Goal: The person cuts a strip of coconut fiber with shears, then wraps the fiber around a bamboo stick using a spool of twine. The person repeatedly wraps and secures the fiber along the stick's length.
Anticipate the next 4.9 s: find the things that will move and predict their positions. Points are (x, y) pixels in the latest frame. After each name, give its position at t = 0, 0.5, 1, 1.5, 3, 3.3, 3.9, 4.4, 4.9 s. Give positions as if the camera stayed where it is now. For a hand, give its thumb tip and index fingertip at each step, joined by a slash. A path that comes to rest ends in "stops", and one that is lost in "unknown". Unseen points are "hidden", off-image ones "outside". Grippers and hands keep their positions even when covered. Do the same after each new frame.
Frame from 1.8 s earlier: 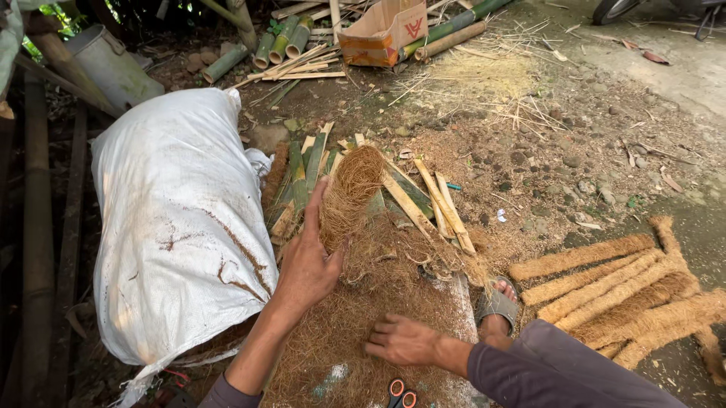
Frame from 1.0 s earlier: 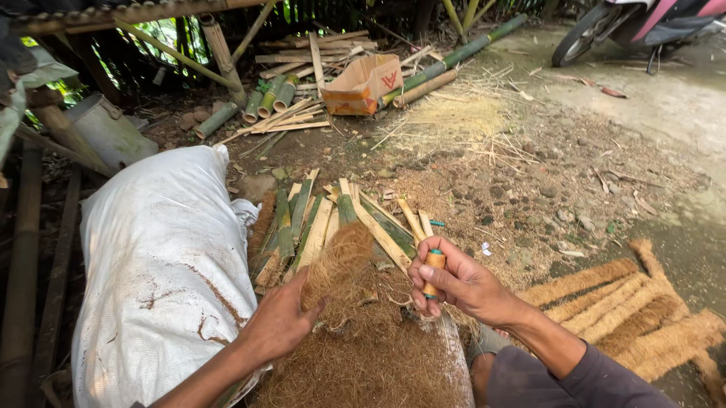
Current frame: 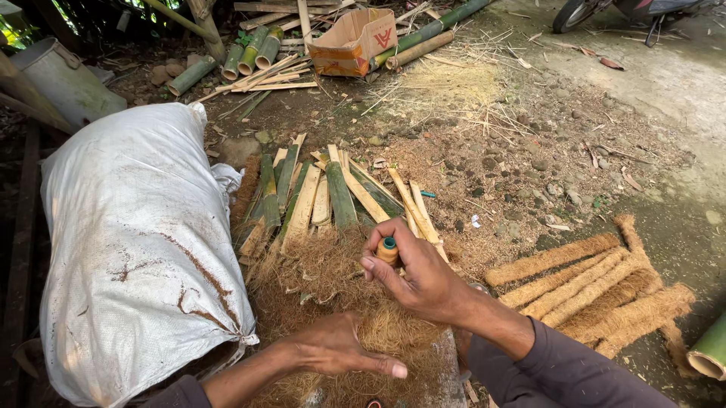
bamboo stick wrapped in coconut fiber: (388, 331) (386, 334) (382, 337) (397, 333) (346, 278) (371, 319) (335, 284) (375, 348) (329, 281)
spool of orange twine: (387, 252) (377, 251) (358, 252) (403, 224) (402, 308) (368, 279) (417, 258) (357, 253) (331, 276)
left hand: (392, 374)/(352, 336) (403, 359)/(353, 364) (397, 340)/(352, 361) (391, 353)/(358, 358) (360, 278)/(327, 299) (385, 325)/(343, 360) (347, 290)/(323, 316) (374, 341)/(360, 340) (333, 280)/(321, 316)
right hand: (367, 262)/(371, 251) (362, 263)/(363, 251) (354, 255)/(354, 248) (385, 229)/(386, 230) (390, 320)/(395, 308) (364, 301)/(374, 279) (384, 266)/(398, 268) (329, 270)/(358, 268) (350, 320)/(375, 317)

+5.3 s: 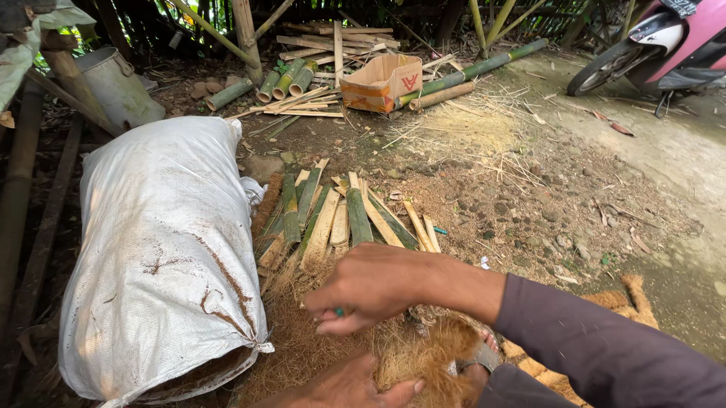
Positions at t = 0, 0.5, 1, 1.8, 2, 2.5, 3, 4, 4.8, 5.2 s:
bamboo stick wrapped in coconut fiber: (406, 365) (352, 303) (364, 336) (335, 300) (317, 347) (323, 361) (307, 312) (313, 294) (346, 302) (352, 254)
spool of orange twine: (338, 312) (403, 326) (355, 310) (373, 292) (377, 289) (386, 281) (413, 322) (389, 330) (401, 286) (408, 260)
left hand: (407, 384)/(362, 383) (367, 315)/(337, 341) (398, 342)/(376, 325) (348, 317)/(332, 324) (354, 344)/(349, 337) (375, 341)/(368, 322) (333, 291)/(333, 287) (319, 272)/(321, 268) (331, 320)/(342, 265) (344, 274)/(337, 217)
right hand: (326, 326)/(346, 311) (385, 318)/(399, 319) (357, 320)/(355, 312) (387, 345)/(391, 345) (369, 364)/(378, 354) (358, 293)/(377, 301) (389, 316)/(393, 328) (381, 316)/(387, 326) (381, 280)/(389, 264) (391, 266)/(405, 286)

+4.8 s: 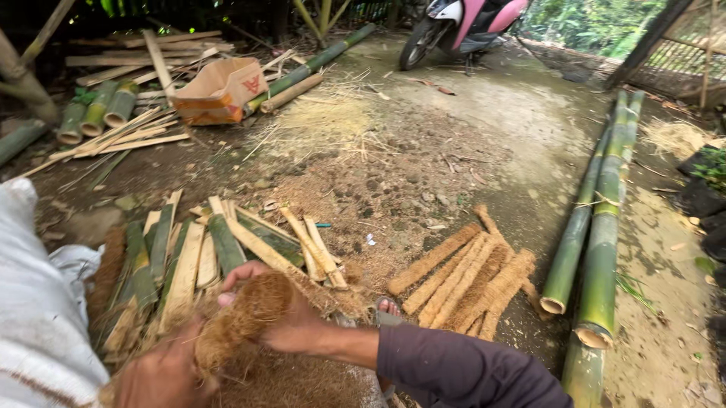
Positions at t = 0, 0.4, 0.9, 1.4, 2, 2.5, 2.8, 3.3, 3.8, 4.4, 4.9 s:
bamboo stick wrapped in coconut fiber: (216, 346) (183, 302) (235, 272) (243, 306) (233, 300) (228, 300) (248, 304) (273, 303) (296, 342) (263, 296) (315, 346)
spool of orange twine: (248, 312) (241, 286) (254, 278) (275, 281) (268, 280) (288, 316) (287, 351) (242, 343) (197, 335) (281, 341) (222, 344)
left hand: (205, 372)/(197, 309) (194, 322)/(161, 265) (242, 311)/(215, 268) (232, 327)/(227, 283) (230, 309)/(246, 279) (234, 299)/(257, 295) (255, 302)/(266, 279) (288, 320)/(290, 301) (300, 365)/(301, 322) (282, 322)/(264, 271) (316, 376)/(319, 336)
right hand: (220, 317)/(229, 296) (223, 300)/(246, 313) (220, 301)/(215, 283) (259, 308)/(292, 293) (251, 302)/(246, 272) (265, 326)/(272, 319) (287, 347)/(283, 342) (249, 378)/(262, 366) (213, 358)/(212, 341) (279, 324)/(275, 322) (235, 363)/(238, 346)

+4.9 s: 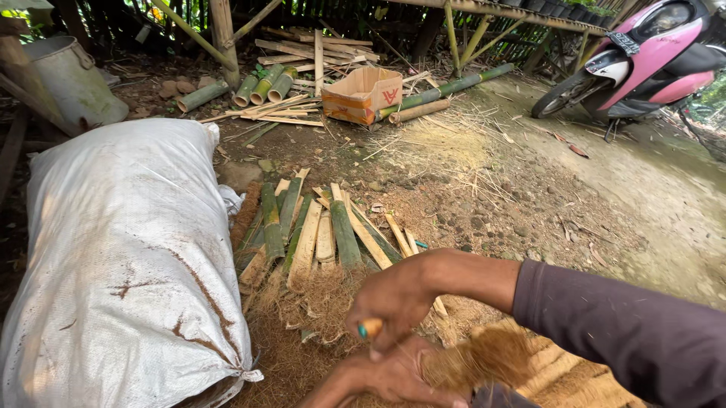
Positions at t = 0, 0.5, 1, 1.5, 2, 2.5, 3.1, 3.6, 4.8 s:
bamboo stick wrapped in coconut fiber: (440, 368) (399, 306) (390, 298) (391, 300) (395, 300) (401, 302) (396, 299) (400, 301) (397, 311)
spool of orange twine: (370, 329) (431, 311) (419, 297) (421, 300) (425, 299) (425, 308) (421, 305) (422, 312) (417, 323)
left hand: (449, 402)/(436, 359) (418, 339)/(390, 275) (342, 314)/(302, 287) (357, 357)/(344, 342) (387, 379)/(400, 389) (393, 341)/(377, 320) (399, 328)/(368, 306) (410, 339)/(374, 295) (404, 327)/(387, 293)
right hand: (380, 353)/(381, 337) (409, 326)/(415, 319) (392, 302)/(421, 313) (394, 306)/(424, 317) (398, 306)/(425, 317) (399, 314)/(428, 324) (392, 307)/(418, 320) (396, 315)/(423, 325) (392, 323)/(420, 340)

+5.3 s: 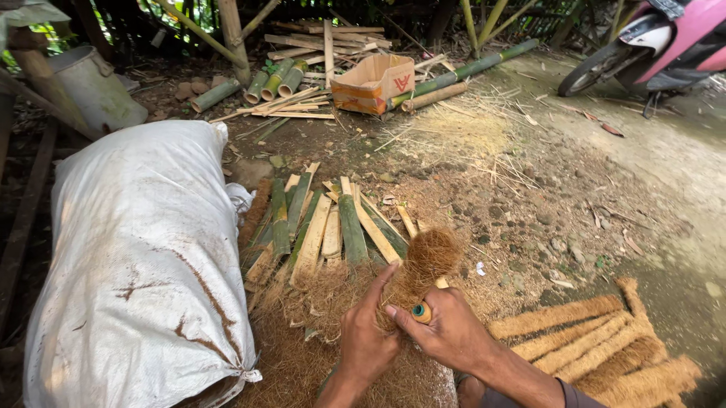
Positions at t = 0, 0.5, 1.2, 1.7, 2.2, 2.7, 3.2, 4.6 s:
bamboo stick wrapped in coconut fiber: (395, 304) (386, 302) (378, 260) (320, 332) (304, 376) (247, 375) outside (252, 360)
spool of orange twine: (421, 313) (406, 317) (468, 310) (466, 352) (426, 324) (416, 368) (406, 378) (398, 364)
left hand: (398, 317)/(386, 274) (396, 310)/(380, 287) (375, 273)/(376, 257) (337, 315)/(342, 308) (293, 375)/(313, 344) (271, 352)/(280, 340) outside/(314, 407) (250, 370)/(271, 329)
right hand: (394, 314)/(412, 325) (380, 321)/(407, 331) (441, 298)/(450, 303) (453, 346)/(463, 345) (393, 327)/(415, 326) (397, 359)/(406, 366) (385, 368)/(400, 374) (373, 349)/(379, 344)

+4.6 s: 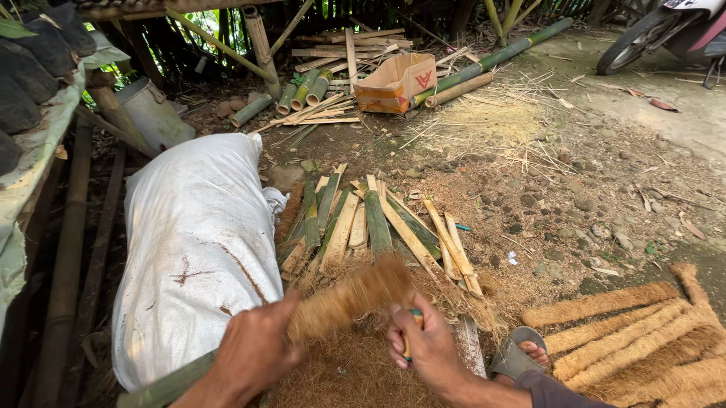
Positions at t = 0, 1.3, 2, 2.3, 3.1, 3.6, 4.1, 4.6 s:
bamboo stick wrapped in coconut fiber: (284, 329) (267, 336) (305, 312) (286, 334) (334, 322) (401, 277) (400, 268) (399, 280)
spool of orange twine: (413, 332) hidden (408, 320) (386, 348) hidden hidden hidden (419, 273)
left hand: (282, 338)/(299, 303) (284, 330)/(292, 311) (302, 314)/(317, 290) (303, 326)/(318, 307) (340, 331)/(350, 297) (396, 298)/(389, 248) (413, 298)/(380, 255) (404, 306)/(386, 269)
right hand: (390, 320)/(395, 314) (368, 372)/(382, 373) (382, 314)/(393, 327) (384, 332)/(385, 339) (410, 301)/(394, 287) (392, 287)/(404, 282) (387, 281)/(407, 292) (390, 283)/(399, 284)

